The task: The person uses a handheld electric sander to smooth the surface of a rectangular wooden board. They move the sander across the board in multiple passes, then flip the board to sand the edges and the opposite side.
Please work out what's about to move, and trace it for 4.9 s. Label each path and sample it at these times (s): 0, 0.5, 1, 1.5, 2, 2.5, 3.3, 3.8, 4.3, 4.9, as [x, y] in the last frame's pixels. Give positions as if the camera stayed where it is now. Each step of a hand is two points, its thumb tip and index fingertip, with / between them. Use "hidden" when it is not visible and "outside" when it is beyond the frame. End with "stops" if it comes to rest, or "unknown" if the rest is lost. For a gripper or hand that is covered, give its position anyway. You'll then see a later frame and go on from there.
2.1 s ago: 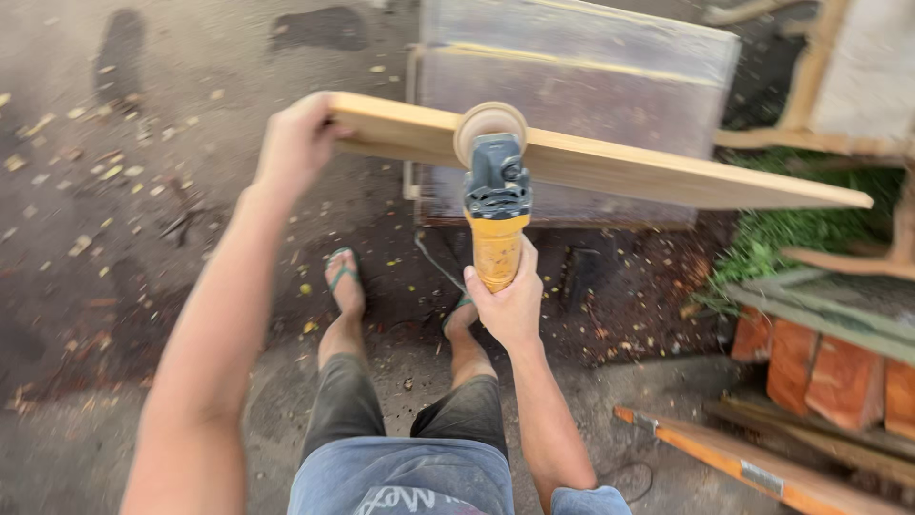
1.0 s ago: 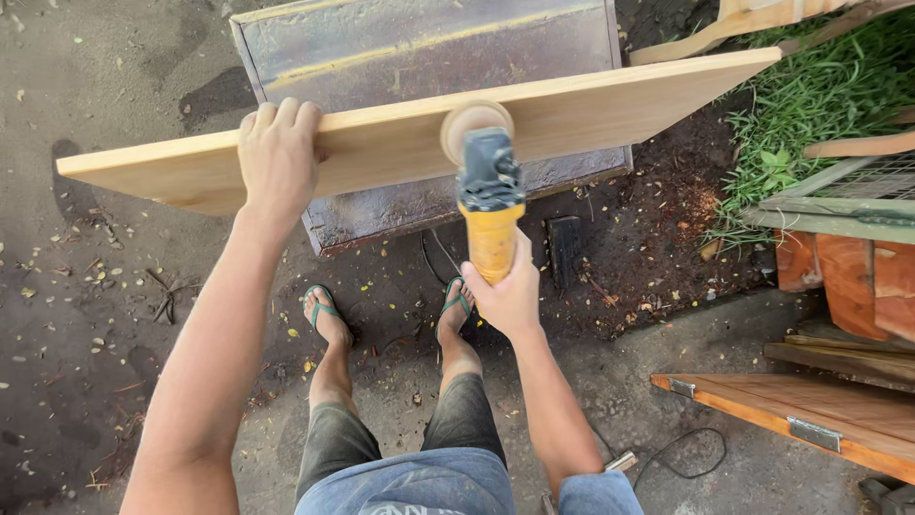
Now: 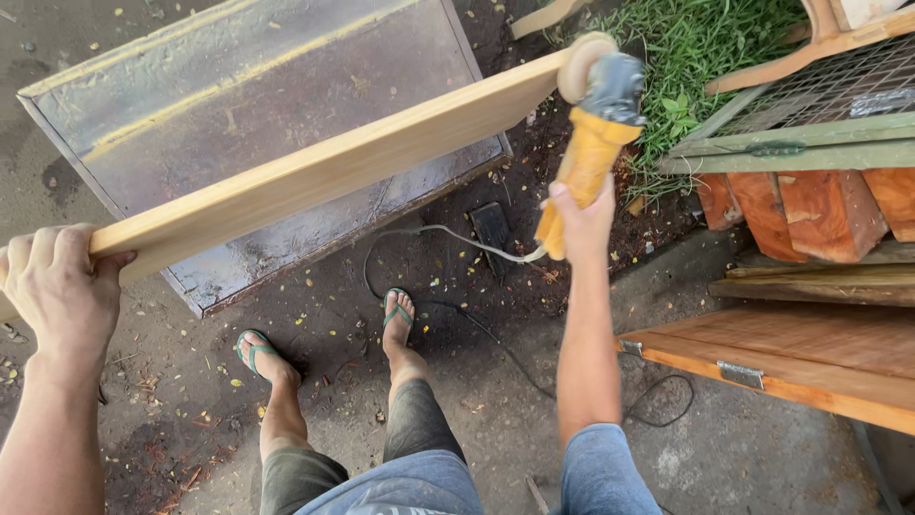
light rectangular wooden board: [315, 183] [301, 219] [276, 224] [246, 296] [186, 328] [161, 325] [235, 296] [246, 270] [256, 247] [224, 196]
yellow corded electric disc sander: [595, 143] [562, 239] [425, 316] [262, 423] [120, 499] [91, 498] [316, 410] [531, 305] [704, 244] [625, 367]
left hand: [119, 258]/[88, 255] [169, 305]/[167, 271] [153, 299]/[110, 293] [70, 382]/[29, 370] [107, 383]/[70, 373] [112, 378]/[72, 367] [88, 373]/[65, 363] unknown
right hand: [558, 185]/[580, 162] [532, 298]/[552, 262] [413, 386]/[429, 344] [255, 501]/[278, 442] outside outside/[114, 511] [304, 480]/[329, 443] [518, 355]/[537, 332] [676, 272]/[682, 257] [602, 395]/[604, 381]

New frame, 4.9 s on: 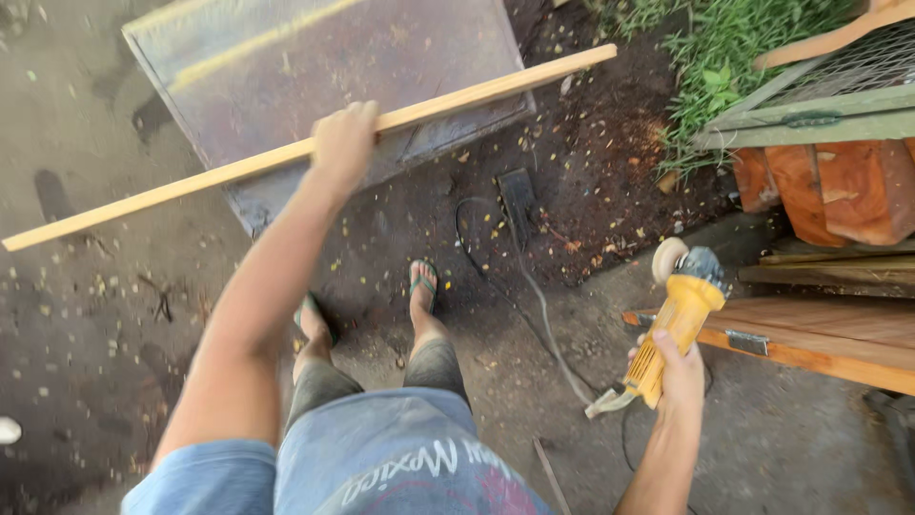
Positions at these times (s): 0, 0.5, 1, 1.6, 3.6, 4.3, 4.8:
light rectangular wooden board: [322, 146] [269, 8] [66, 33] [422, 35] [469, 370] [434, 418] [471, 426]
yellow corded electric disc sander: [683, 308] [717, 319] [781, 276] outside [679, 447] outside outside
left hand: [351, 134]/[352, 123] [206, 7]/outside outside [334, 157]/[279, 155] [450, 390]/[436, 412] [429, 460]/outside [470, 468]/outside
right hand: [661, 333]/[662, 324] [691, 337]/[692, 326] [740, 307]/[743, 282] outside [680, 510]/[692, 451] outside/[677, 514] outside

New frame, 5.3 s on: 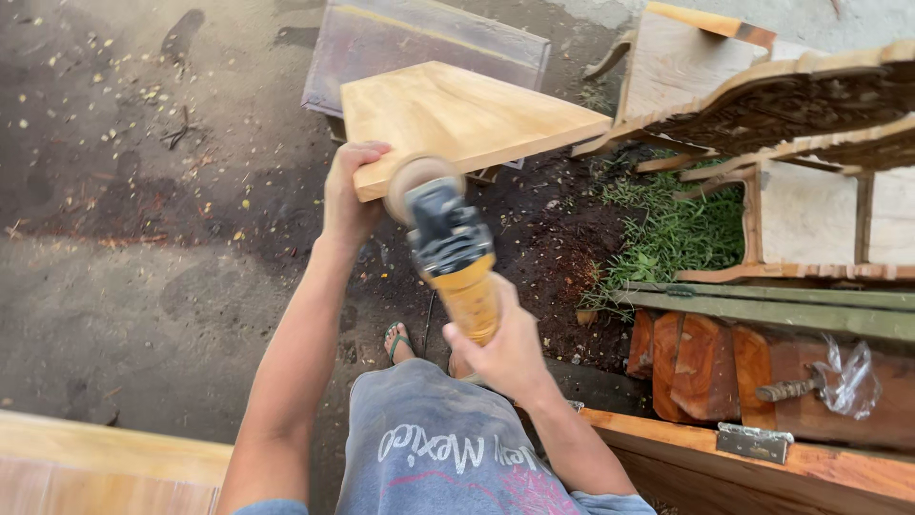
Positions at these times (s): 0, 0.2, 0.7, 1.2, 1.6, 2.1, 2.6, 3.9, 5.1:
light rectangular wooden board: [443, 117] [458, 123] [469, 114] [465, 111] [460, 106] [461, 102] [448, 103] [418, 82] [406, 21]
yellow corded electric disc sander: [453, 257] [486, 256] [486, 247] [601, 216] [585, 202] [576, 200] [564, 199] [545, 190] [348, 139]
left hand: [399, 175]/[373, 156] [393, 169]/[374, 155] [392, 164]/[378, 154] [382, 159]/[366, 153] [374, 150]/[355, 146] [375, 142]/[356, 138] [365, 140]/[347, 135] [351, 135]/[337, 117] [302, 50]/[292, 24]
right hand: [454, 327]/[486, 273] [476, 325]/[509, 274] [489, 313]/[523, 260] [561, 274]/[592, 238] [559, 270]/[594, 229] [557, 266]/[590, 225] [552, 264]/[584, 226] [517, 256]/[543, 223] [341, 212]/[379, 154]

